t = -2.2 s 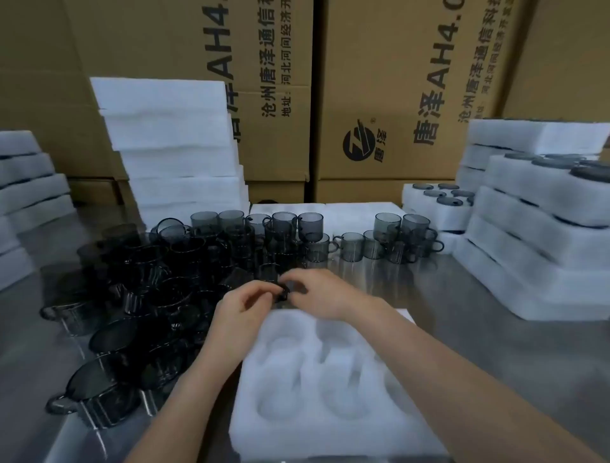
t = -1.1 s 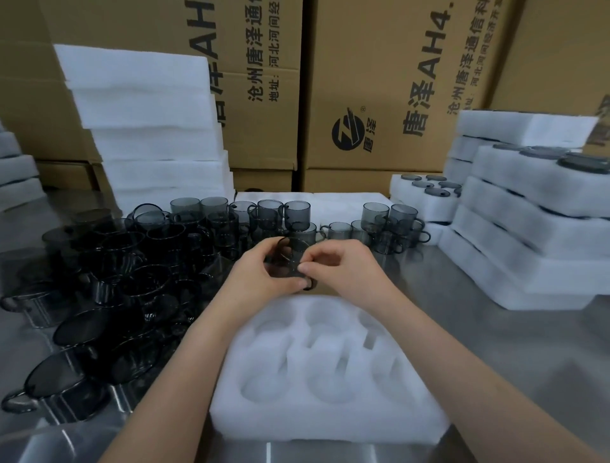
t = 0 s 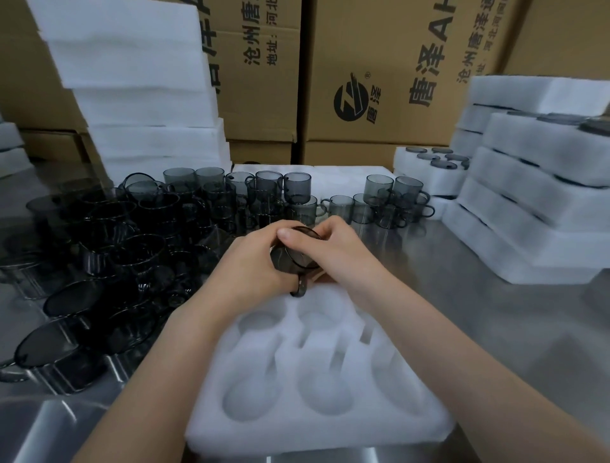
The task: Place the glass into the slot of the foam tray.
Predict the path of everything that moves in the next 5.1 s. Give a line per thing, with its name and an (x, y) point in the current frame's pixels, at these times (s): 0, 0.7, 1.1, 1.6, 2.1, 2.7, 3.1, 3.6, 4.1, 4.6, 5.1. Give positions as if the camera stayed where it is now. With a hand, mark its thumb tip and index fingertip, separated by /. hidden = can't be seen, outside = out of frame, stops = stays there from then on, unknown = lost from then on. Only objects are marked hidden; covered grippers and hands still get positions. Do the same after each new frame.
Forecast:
smoky glass cup with handle: (295, 251) (284, 239) (291, 230) (309, 242) (299, 214) (315, 217) (310, 238) (309, 232) (303, 236) (306, 234) (305, 223)
left hand: (303, 286)/(311, 230) (303, 272)/(297, 225) (311, 262)/(308, 211) (309, 275)/(316, 218) (316, 238)/(287, 200) (294, 247)/(296, 178) (323, 271)/(313, 203) (320, 283)/(308, 198) (306, 264)/(301, 201) (328, 263)/(308, 211) (314, 238)/(300, 202)
right hand: (277, 230)/(309, 236) (307, 239)/(294, 224) (312, 240)/(307, 222) (291, 234)/(327, 229) (326, 208)/(295, 209) (327, 210)/(321, 199) (297, 236)/(326, 222) (330, 211)/(334, 226) (290, 254)/(311, 223) (332, 209)/(318, 218) (326, 212)/(304, 202)

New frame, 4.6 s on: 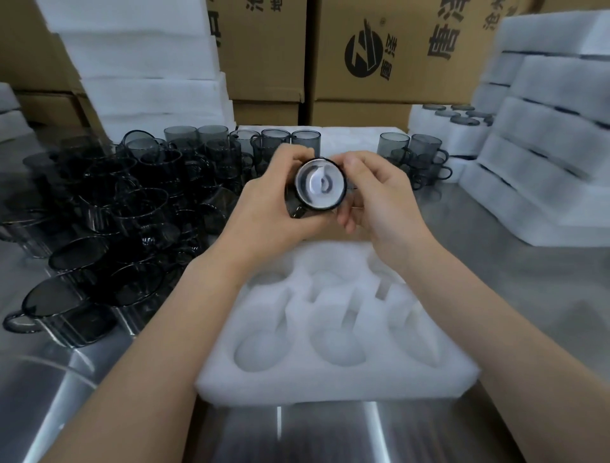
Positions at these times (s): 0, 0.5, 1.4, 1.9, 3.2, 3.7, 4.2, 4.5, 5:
smoky glass cup with handle: (317, 186) (316, 174) (310, 166) (303, 160) (324, 184) (328, 185) (329, 175) (332, 169) (321, 182)
left hand: (341, 216)/(319, 160) (326, 188)/(311, 151) (318, 184)/(298, 153) (311, 186)/(297, 137) (312, 176)/(311, 157) (352, 195)/(315, 177) (307, 196)/(306, 163) (301, 185)/(284, 171) (335, 190)/(328, 170)
right hand: (345, 160)/(330, 169) (340, 160)/(315, 153) (344, 152)/(336, 159) (323, 183)/(310, 193) (332, 167)/(322, 151) (339, 158)/(335, 138) (349, 155)/(329, 153) (354, 150)/(319, 167) (336, 162)/(332, 160)

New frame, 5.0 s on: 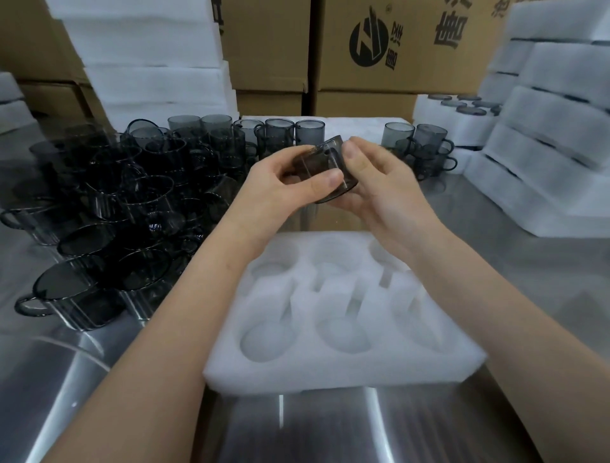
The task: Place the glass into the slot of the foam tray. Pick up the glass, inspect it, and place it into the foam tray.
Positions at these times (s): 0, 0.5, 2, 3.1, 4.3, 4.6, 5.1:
smoky glass cup with handle: (326, 170) (326, 166) (326, 167) (271, 231) (269, 257) stops
left hand: (340, 177)/(333, 158) (320, 172)/(312, 149) (323, 175)/(320, 141) (253, 149)/(274, 144) (274, 179)/(292, 173) (278, 184)/(296, 188) (278, 205)/(290, 223)
right hand: (342, 149)/(337, 148) (353, 144)/(349, 165) (354, 131)/(337, 131) (258, 239)/(233, 202) (260, 271)/(256, 242) (272, 220)/(268, 223) (292, 179)/(285, 154)

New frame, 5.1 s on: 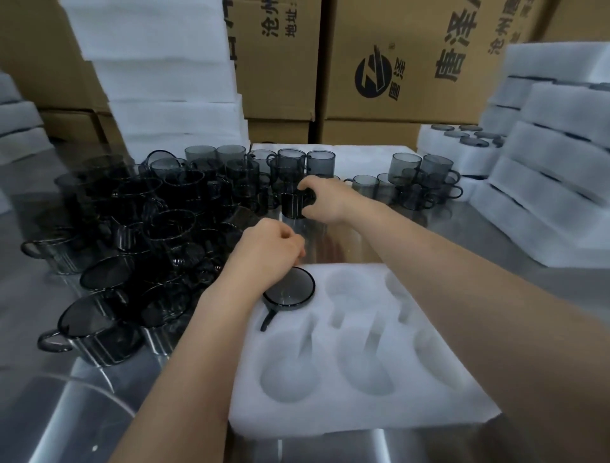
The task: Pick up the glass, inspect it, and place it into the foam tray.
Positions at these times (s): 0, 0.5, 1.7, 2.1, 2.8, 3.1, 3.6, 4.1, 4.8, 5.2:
smoky glass cup with handle: (295, 202) (295, 201) (317, 208) (335, 221) (347, 233) (340, 217) (345, 228) (336, 205) (348, 222) (345, 221)
left hand: (294, 236)/(305, 254) (296, 237)/(305, 252) (349, 232)/(324, 186) (355, 254)/(345, 196) (356, 260)/(356, 211) (359, 251)/(349, 198) (363, 257)/(357, 198) (348, 235)/(325, 189) (353, 260)/(357, 198) (353, 254)/(353, 199)
right hand: (305, 208)/(298, 184) (305, 179)/(301, 164) (347, 246)/(332, 247) (324, 237)/(334, 207) (348, 196)/(362, 217) (358, 206)/(350, 206) (331, 231)/(360, 216) (359, 205)/(340, 186) (366, 193)/(362, 200) (352, 225)/(354, 202)

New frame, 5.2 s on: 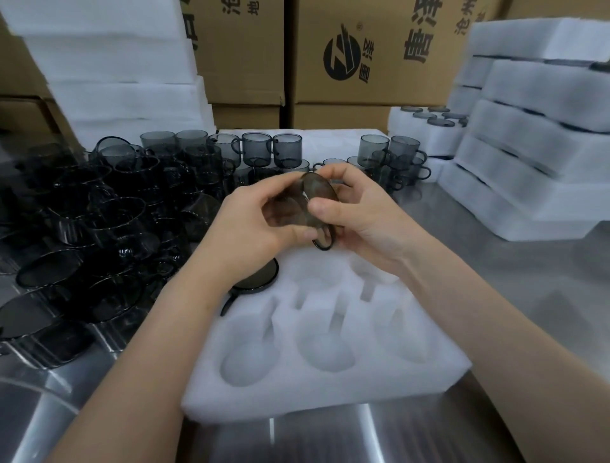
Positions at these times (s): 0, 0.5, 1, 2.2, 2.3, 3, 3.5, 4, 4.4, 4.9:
smoky glass cup with handle: (304, 201) (301, 193) (293, 180) (300, 183) (304, 183) (311, 189) (306, 185) (317, 190) (315, 187) (310, 182)
left hand: (314, 235)/(313, 179) (314, 230)/(302, 177) (309, 204)/(287, 171) (301, 179)/(308, 179) (309, 179)/(317, 173) (311, 227)/(312, 166) (327, 225)/(304, 148) (318, 236)/(313, 168) (335, 236)/(313, 160) (324, 212)/(313, 153)
right hand: (310, 205)/(313, 182) (327, 176)/(323, 175) (319, 180)/(319, 203) (326, 166)/(315, 165) (322, 172)/(298, 172) (337, 166)/(315, 168) (329, 158)/(284, 182) (338, 155)/(306, 162) (337, 154)/(297, 181) (347, 152)/(327, 178)

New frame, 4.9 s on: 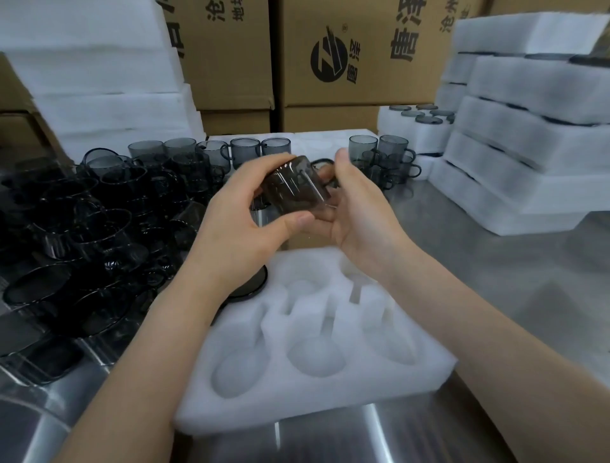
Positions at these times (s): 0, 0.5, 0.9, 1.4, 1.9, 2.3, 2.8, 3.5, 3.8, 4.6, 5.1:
smoky glass cup with handle: (295, 186) (295, 184) (298, 189) (282, 174) (300, 182) (305, 259) (303, 266) (305, 273) stops
smoky glass cup with handle: hidden hidden hidden hidden hidden (251, 186) (251, 186) (251, 186) (252, 190) (270, 199) (268, 205)
left hand: (309, 215)/(296, 157) (301, 224)/(287, 156) (308, 225)/(298, 157) (303, 208)/(272, 155) (279, 193)/(273, 152) (254, 196)/(271, 200) (255, 210)/(273, 217) (259, 217)/(274, 229) (264, 222)/(270, 240) (274, 212)/(244, 173) (314, 241)/(269, 158)
right hand: (331, 155)/(312, 181) (306, 171)/(283, 177) (318, 162)/(291, 162) (322, 156)/(291, 166) (317, 162)/(293, 174) (279, 249)/(293, 234) (262, 273)/(281, 250) (282, 212)/(276, 201) (266, 202)/(259, 171) (284, 202)/(292, 204) (282, 211)/(283, 208)

